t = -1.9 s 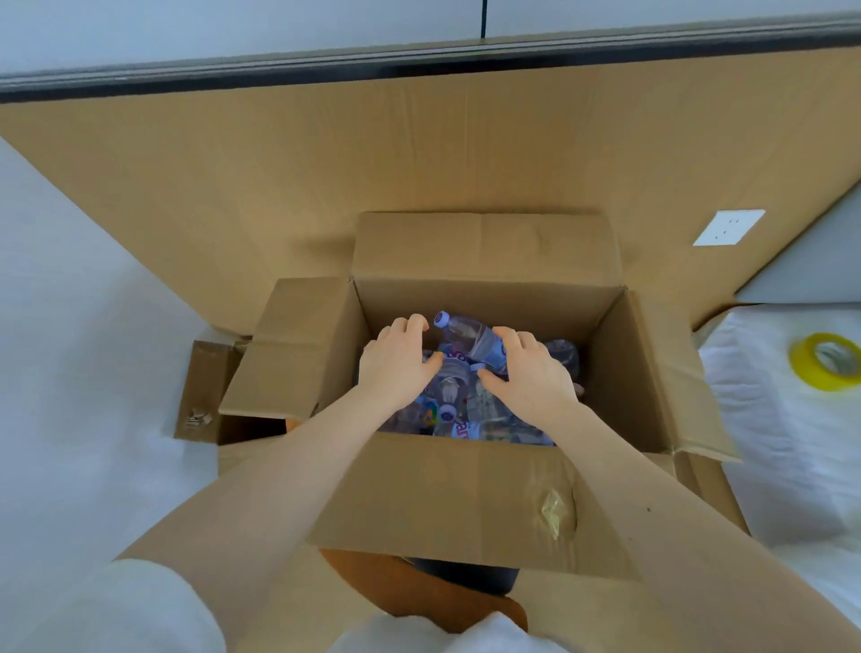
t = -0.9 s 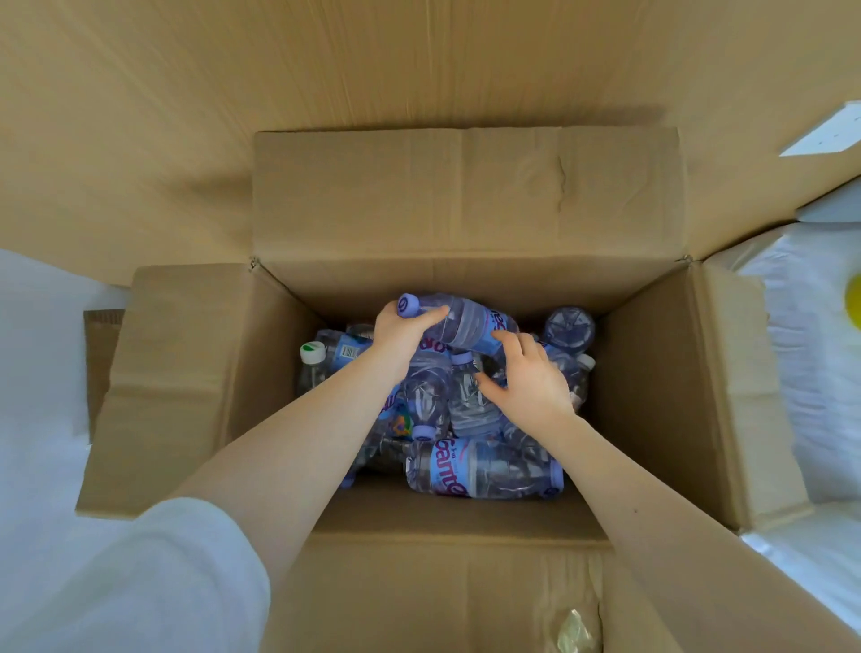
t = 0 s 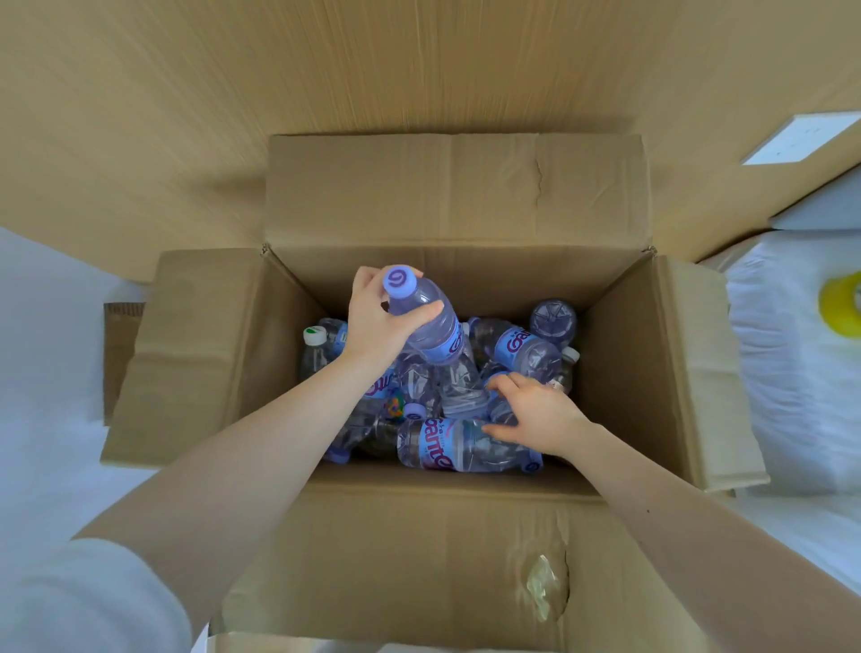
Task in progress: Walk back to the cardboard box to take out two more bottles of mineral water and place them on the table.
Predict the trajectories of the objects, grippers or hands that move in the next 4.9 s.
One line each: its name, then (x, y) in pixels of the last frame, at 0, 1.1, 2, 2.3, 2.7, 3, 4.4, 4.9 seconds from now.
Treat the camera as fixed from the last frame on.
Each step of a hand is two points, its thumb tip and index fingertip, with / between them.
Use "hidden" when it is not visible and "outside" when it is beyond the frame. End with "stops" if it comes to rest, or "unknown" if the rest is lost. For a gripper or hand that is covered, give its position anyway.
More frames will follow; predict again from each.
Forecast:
clear water bottle with purple cap: (425, 320) (396, 362) (486, 374) (557, 437) outside outside hidden hidden
clear water bottle with purple cap: (465, 446) (460, 433) (683, 435) (824, 621) hidden hidden hidden hidden
left hand: (443, 304)/(424, 279) (426, 342)/(401, 320) (549, 348)/(504, 283) (662, 405)/(662, 367) unknown
right hand: (479, 423)/(485, 382) (475, 448)/(449, 393) (681, 381)/(781, 253) (817, 490)/outside unknown

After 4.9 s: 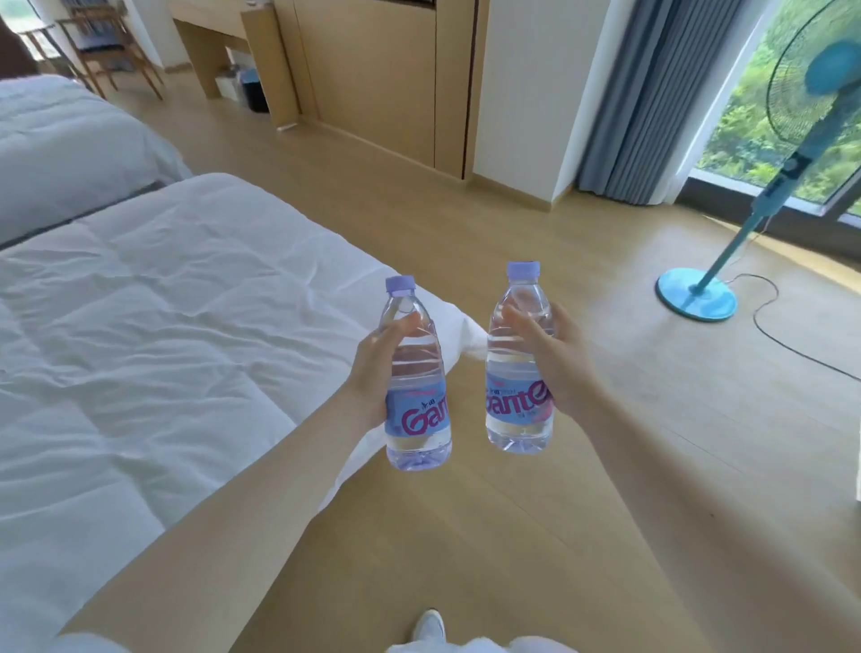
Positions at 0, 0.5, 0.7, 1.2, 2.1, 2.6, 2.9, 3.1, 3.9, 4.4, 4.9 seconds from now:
clear water bottle with purple cap: (414, 378) (533, 292) (592, 247) (641, 199) (570, 117) (559, 90) (563, 68) (556, 70) (469, 66) (417, 63) (384, 45)
clear water bottle with purple cap: (521, 364) (619, 285) (675, 239) (719, 188) (626, 107) (603, 75) (601, 54) (589, 59) (500, 49) (444, 46) (402, 34)
left hand: (422, 318)/(430, 335) (546, 245)/(545, 269) (610, 199)/(602, 221) (652, 157)/(654, 173) (576, 89)/(577, 101) (560, 64)/(561, 77) (559, 46)/(563, 56) (547, 44)/(554, 57) (453, 43)/(466, 55) (404, 40)/(414, 54) (376, 26)/(382, 38)
right hand: (499, 309)/(506, 312) (616, 238)/(606, 248) (678, 193)/(664, 205) (723, 154)/(706, 163) (621, 81)/(618, 92) (596, 53)/(591, 64) (596, 31)/(588, 46) (584, 33)/(576, 50) (490, 30)/(488, 41) (432, 31)/(432, 40) (389, 17)/(389, 29)

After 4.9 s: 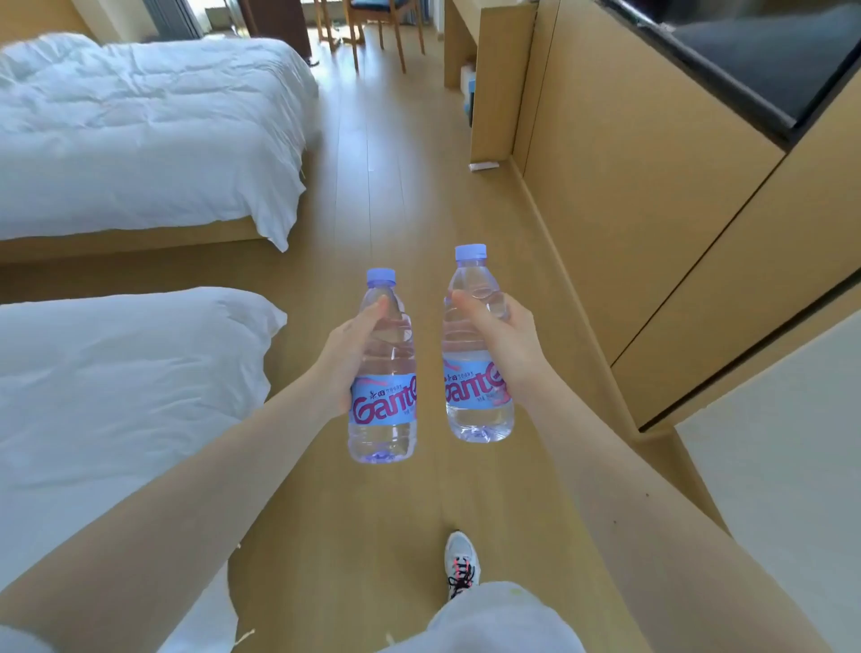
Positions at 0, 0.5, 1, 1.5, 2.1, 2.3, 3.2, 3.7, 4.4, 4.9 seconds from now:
clear water bottle with purple cap: (383, 372) (427, 272) (414, 203) (377, 135) (382, 93) (395, 77) (371, 17) (362, 5) outside outside
clear water bottle with purple cap: (476, 350) (497, 258) (478, 193) (430, 126) (426, 75) (439, 60) (407, 6) outside outside outside
left hand: (396, 300)/(407, 333) (441, 214)/(438, 241) (428, 160)/(430, 176) (387, 96)/(388, 108) (388, 58)/(390, 75) (400, 45)/(401, 62) outside/(377, 1) outside outside outside
right hand: (450, 296)/(456, 306) (481, 210)/(479, 227) (463, 153)/(465, 169) (412, 88)/(421, 106) (410, 40)/(417, 64) (424, 28)/(429, 51) outside outside outside outside

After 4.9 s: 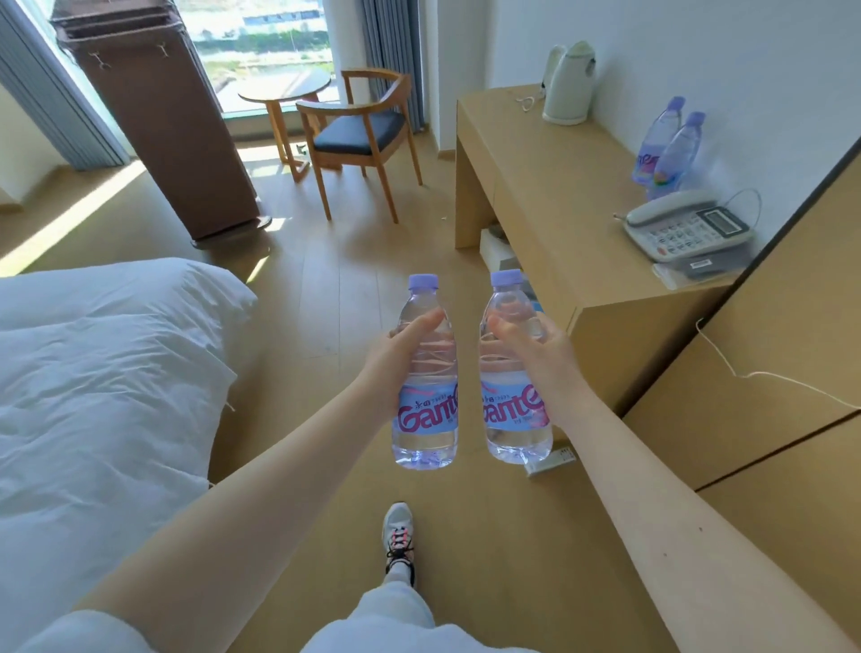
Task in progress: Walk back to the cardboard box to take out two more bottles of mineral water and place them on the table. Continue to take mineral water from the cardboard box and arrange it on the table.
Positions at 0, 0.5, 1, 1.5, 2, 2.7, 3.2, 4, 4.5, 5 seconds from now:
clear water bottle with purple cap: (425, 378) (415, 232) (429, 178) (481, 122) (548, 118) (591, 91) (614, 100) (621, 110) stops
clear water bottle with purple cap: (514, 373) (477, 232) (483, 178) (531, 131) (588, 133) (610, 111) (625, 112) (633, 123) stops
left hand: (447, 315)/(450, 335) (431, 180)/(436, 210) (443, 133)/(445, 161) (498, 93)/(496, 105) (572, 92)/(564, 105) (616, 64)/(610, 81) (625, 92)/(625, 88) (625, 103)/(635, 97) (601, 115)/(606, 112) (598, 164)/(606, 169)
right hand: (490, 320)/(493, 319) (456, 185)/(465, 195) (467, 135)/(474, 148) (527, 92)/(530, 103) (589, 97)/(593, 110) (615, 84)/(622, 97) (622, 96)/(641, 99) (627, 108)/(655, 112) (625, 113)/(642, 121) (609, 158)/(627, 180)

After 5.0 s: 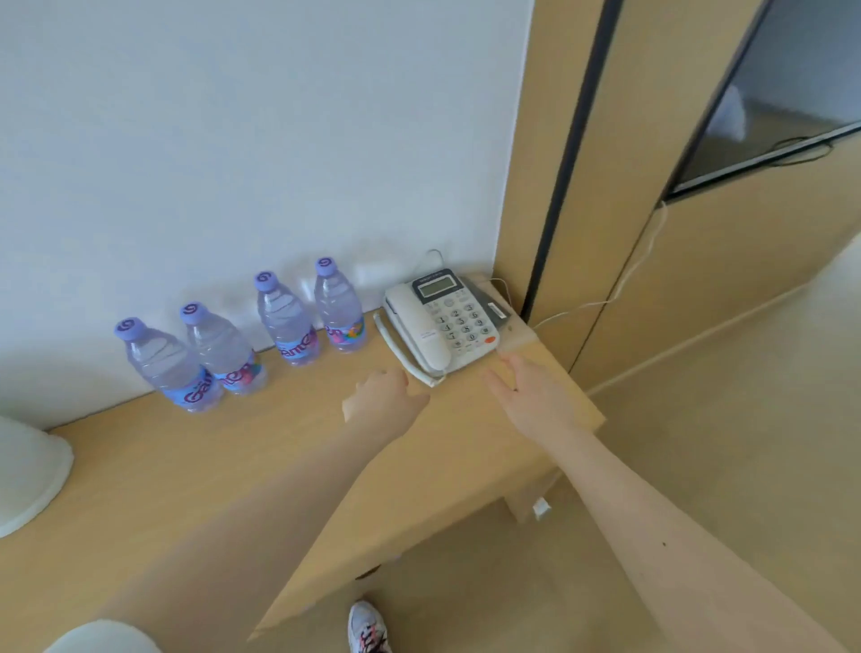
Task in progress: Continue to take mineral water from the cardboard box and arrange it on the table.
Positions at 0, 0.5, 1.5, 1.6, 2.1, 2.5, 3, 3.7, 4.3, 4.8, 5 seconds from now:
left hand: (424, 390)/(404, 383) outside/(813, 523) outside outside outside outside outside outside outside outside outside
right hand: (482, 366)/(496, 350) outside outside outside outside outside outside outside outside outside outside

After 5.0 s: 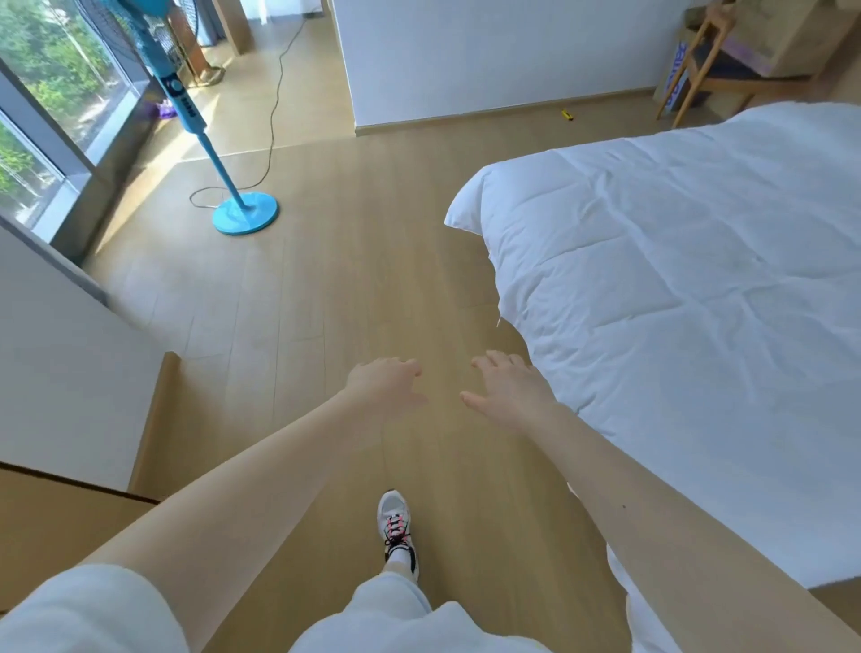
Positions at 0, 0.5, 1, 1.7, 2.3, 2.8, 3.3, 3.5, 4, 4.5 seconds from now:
left hand: (428, 390)/(418, 365) (366, 251)/(363, 238) (350, 198)/(347, 192) (356, 105)/(349, 106) (405, 81)/(406, 81) (407, 46)/(407, 48) (427, 20)/(425, 22) (443, 11)/(442, 13) outside outside
right hand: (461, 388)/(472, 356) (391, 249)/(403, 232) (372, 196)/(382, 187) (382, 109)/(388, 107) (425, 84)/(432, 88) (422, 51)/(431, 54) (439, 23)/(446, 26) (455, 13)/(462, 17) outside/(512, 3) outside

